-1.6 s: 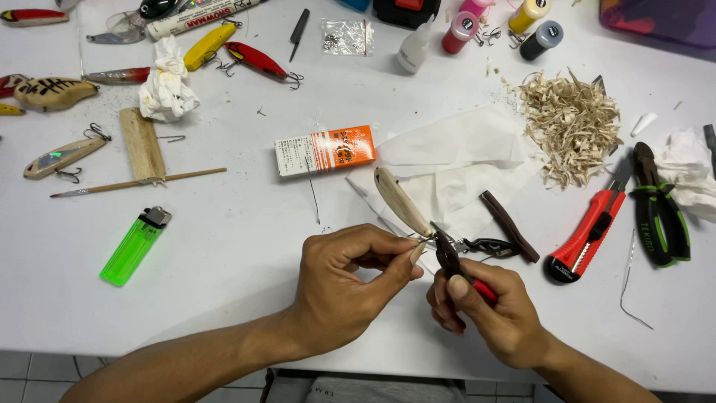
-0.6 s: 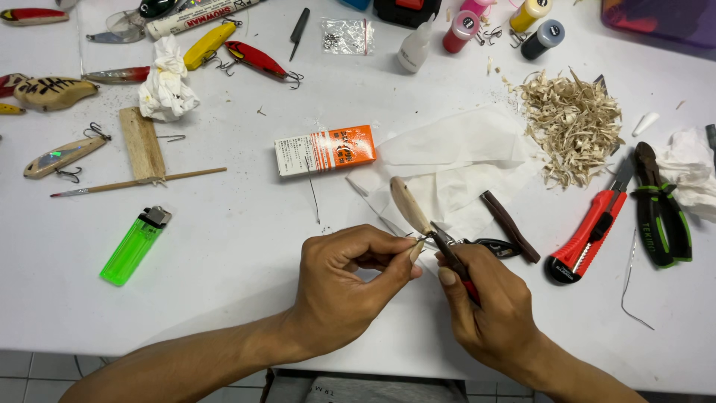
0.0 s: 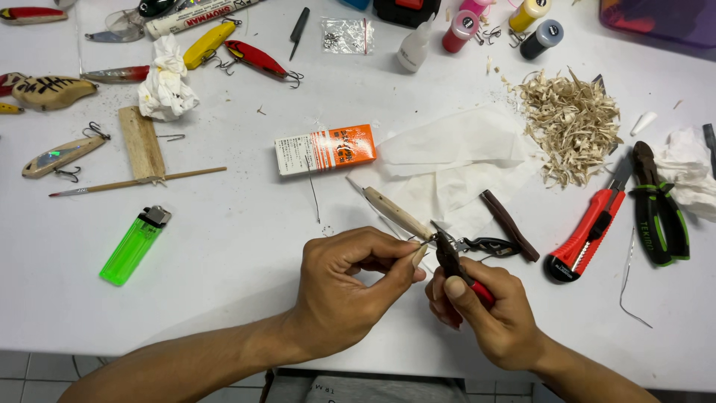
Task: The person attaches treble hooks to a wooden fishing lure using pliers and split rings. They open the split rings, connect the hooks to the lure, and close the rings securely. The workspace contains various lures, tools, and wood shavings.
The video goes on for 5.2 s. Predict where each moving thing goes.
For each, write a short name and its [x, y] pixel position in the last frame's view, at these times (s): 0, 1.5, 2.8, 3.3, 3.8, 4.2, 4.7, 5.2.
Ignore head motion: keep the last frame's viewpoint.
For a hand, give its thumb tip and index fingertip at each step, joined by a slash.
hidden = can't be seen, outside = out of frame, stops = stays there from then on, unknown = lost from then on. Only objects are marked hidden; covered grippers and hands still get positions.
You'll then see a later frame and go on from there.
unpainted wooden lure: [396, 213] [418, 247] [410, 239] [417, 242] [429, 270] [432, 270] [424, 248] [401, 229]
red-handled pliers: [454, 269] [485, 264] [459, 267] [465, 268] [464, 274] [468, 276] [466, 277] [436, 296]
treble hook: [424, 244] [423, 257] [422, 250] [427, 259] [426, 255] [429, 255] [427, 260] [404, 247]
left hand: [418, 260]/[418, 256] [416, 254]/[407, 257] [413, 255]/[409, 260] [422, 256]/[424, 251] [420, 260]/[420, 262] [421, 257]/[420, 262] [420, 252]/[421, 254] [400, 240]/[389, 247]
right hand: [451, 281]/[447, 307] [480, 281]/[457, 278] [455, 283]/[441, 270] [464, 285]/[458, 298] [469, 288]/[472, 323] [473, 291]/[476, 325] [479, 287]/[449, 311] [434, 307]/[423, 274]

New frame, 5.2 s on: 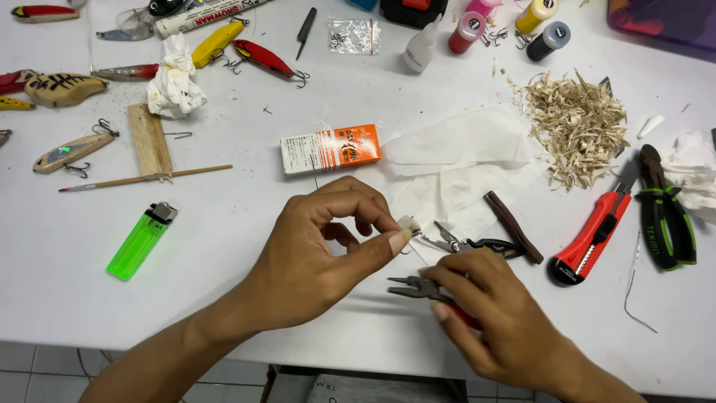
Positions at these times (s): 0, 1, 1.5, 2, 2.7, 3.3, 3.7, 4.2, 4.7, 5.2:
unpainted wooden lure: [405, 227] [438, 270] [458, 258] [474, 245] [478, 235] [444, 239] [388, 247] [343, 251] [321, 257] [326, 256]
red-handled pliers: [439, 294] [401, 286] stops
treble hook: [407, 245] [433, 252] [425, 242] [415, 228] [427, 220] [390, 236] [368, 222] [358, 222] stops
left hand: [403, 238]/[392, 244] [422, 254]/[417, 260] [418, 239]/[417, 244] [410, 223]/[412, 229] [382, 185]/[383, 175] [352, 161]/[353, 150] [298, 133]/[302, 123] [324, 150]/[326, 144] [327, 150]/[326, 145] [343, 241]/[314, 235]
right hand: [437, 306]/[426, 273] [423, 292]/[441, 239] [448, 275]/[464, 242] [484, 266]/[495, 231] [497, 253]/[501, 228] [466, 253]/[469, 236] [391, 270]/[394, 258] [322, 285]/[320, 273] [278, 319]/[293, 286] [451, 193]/[464, 181]

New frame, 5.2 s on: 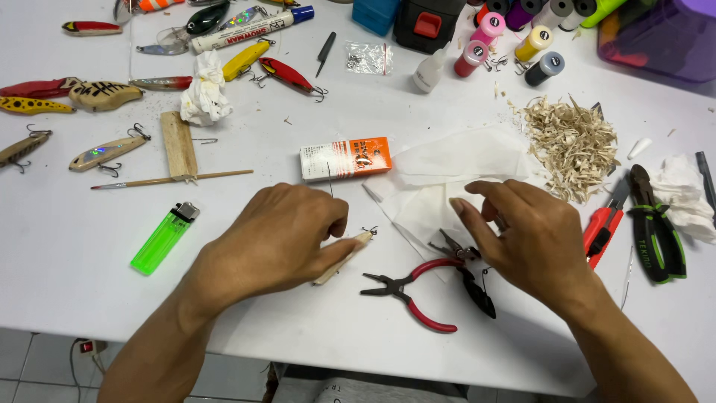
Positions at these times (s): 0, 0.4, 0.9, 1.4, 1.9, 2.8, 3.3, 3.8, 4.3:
unpainted wooden lure: [341, 257] [363, 251] [393, 258] [394, 248] [390, 251] [395, 251] stops
treble hook: [370, 232] [377, 238] [419, 260] [412, 248] [408, 250] hidden hidden hidden hidden
treble hook: hidden hidden hidden hidden hidden [452, 207] [436, 241] [438, 243] [443, 246]
left hand: [358, 244]/[329, 237] [348, 267]/[331, 258] [384, 270]/[372, 259] [382, 257]/[369, 252] [378, 265]/[366, 254] [425, 235]/[425, 218] [430, 255]/[426, 239] [433, 251]/[431, 246] [437, 259]/[435, 254]
right hand: [459, 202]/[471, 191] [529, 134]/[541, 133] [547, 84]/[554, 79] [542, 59]/[554, 58] [540, 59]/[548, 59] [462, 218]/[464, 212] [458, 248]/[451, 243] [460, 248]/[455, 248] [456, 258]/[459, 251]

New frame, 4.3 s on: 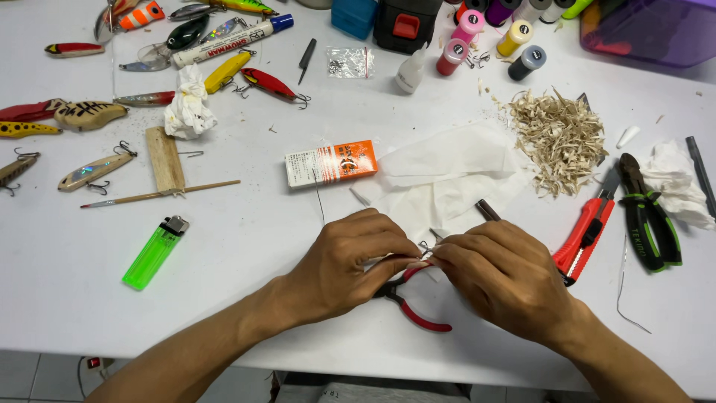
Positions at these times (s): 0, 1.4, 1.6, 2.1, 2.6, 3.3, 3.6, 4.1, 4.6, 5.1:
treble hook: [426, 249] [440, 267] [438, 268] [434, 266] [436, 269] [434, 263] [428, 262] [431, 260] [431, 265] [440, 272]
left hand: [421, 262]/[418, 257] [424, 279]/[428, 256] [426, 282]/[435, 268] [422, 280]/[432, 270] [425, 275]/[432, 267] [420, 266]/[430, 265] [424, 262]/[431, 267] [414, 270]/[437, 257] [419, 274]/[434, 231] [427, 268]/[445, 245]
right hand: [440, 260]/[442, 253] [451, 265]/[455, 253] [448, 266]/[454, 258] [452, 267]/[456, 260] [454, 266]/[456, 261] [452, 262]/[449, 259] [440, 267]/[436, 262] [442, 259]/[449, 248] [451, 269]/[476, 252] [457, 272]/[486, 257]

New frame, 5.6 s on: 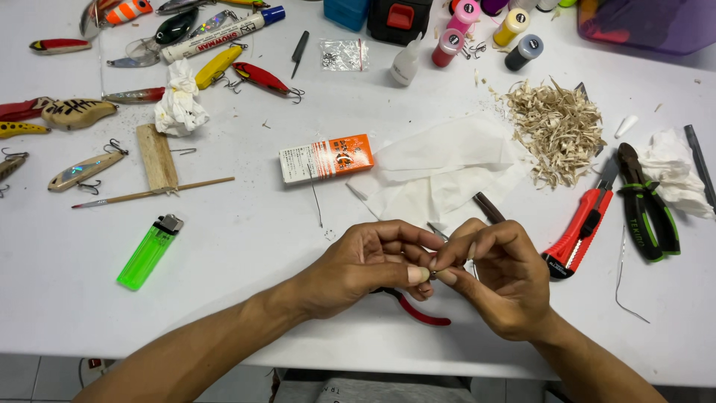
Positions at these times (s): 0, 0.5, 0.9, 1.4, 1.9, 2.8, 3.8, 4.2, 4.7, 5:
black split ring pliers: [440, 235] [440, 235] [440, 235] [440, 235] [440, 235] [462, 258] [518, 315] [520, 304] [528, 305] [531, 296]
treble hook: [433, 274] [430, 274] [421, 259] [387, 211] [385, 209] [386, 210] [391, 216] stops
left hand: [422, 276]/[445, 250] [419, 281]/[444, 251] [412, 265]/[434, 235] [378, 216]/[393, 185] [376, 214]/[391, 183] [376, 215]/[391, 184] [383, 221]/[396, 192] stops
right hand: [447, 273]/[478, 257] [441, 274]/[466, 262] [454, 263]/[468, 243] [399, 325]/[402, 266] [402, 315]/[399, 272] [459, 291]/[471, 243] [474, 320]/[498, 262] [490, 354]/[528, 275] [516, 347]/[535, 286] [542, 331]/[519, 279]

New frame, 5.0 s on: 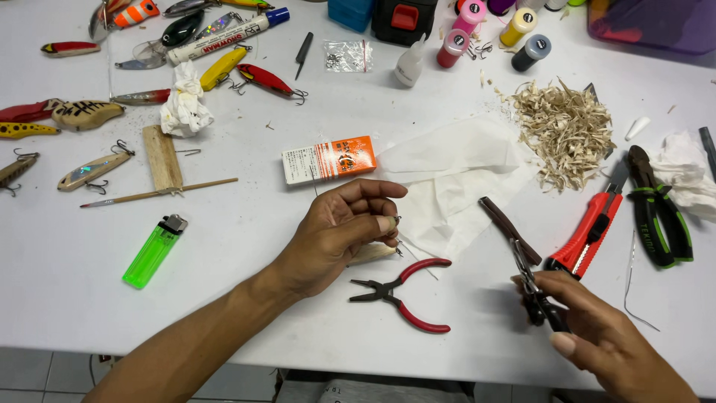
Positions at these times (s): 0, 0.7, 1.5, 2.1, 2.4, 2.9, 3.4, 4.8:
black split ring pliers: [537, 300] [457, 301] [436, 284] [433, 283] [433, 281] [432, 281] [432, 280] [457, 276]
treble hook: [397, 221] [401, 224] [409, 235] [414, 241] [414, 241] [414, 242] [415, 244] [434, 241]
left hand: [389, 224]/[402, 196] [393, 227]/[406, 199] [401, 235]/[416, 209] [404, 243]/[420, 217] [404, 245]/[421, 217] [407, 247]/[422, 218] [407, 247]/[422, 218] [426, 260]/[424, 244]
right hand: [549, 336]/[526, 282] [464, 304]/[428, 285] [436, 281]/[412, 302] [430, 277]/[408, 302] [431, 278]/[409, 302] [428, 277]/[412, 305] [425, 278]/[420, 311] [450, 276]/[444, 305]

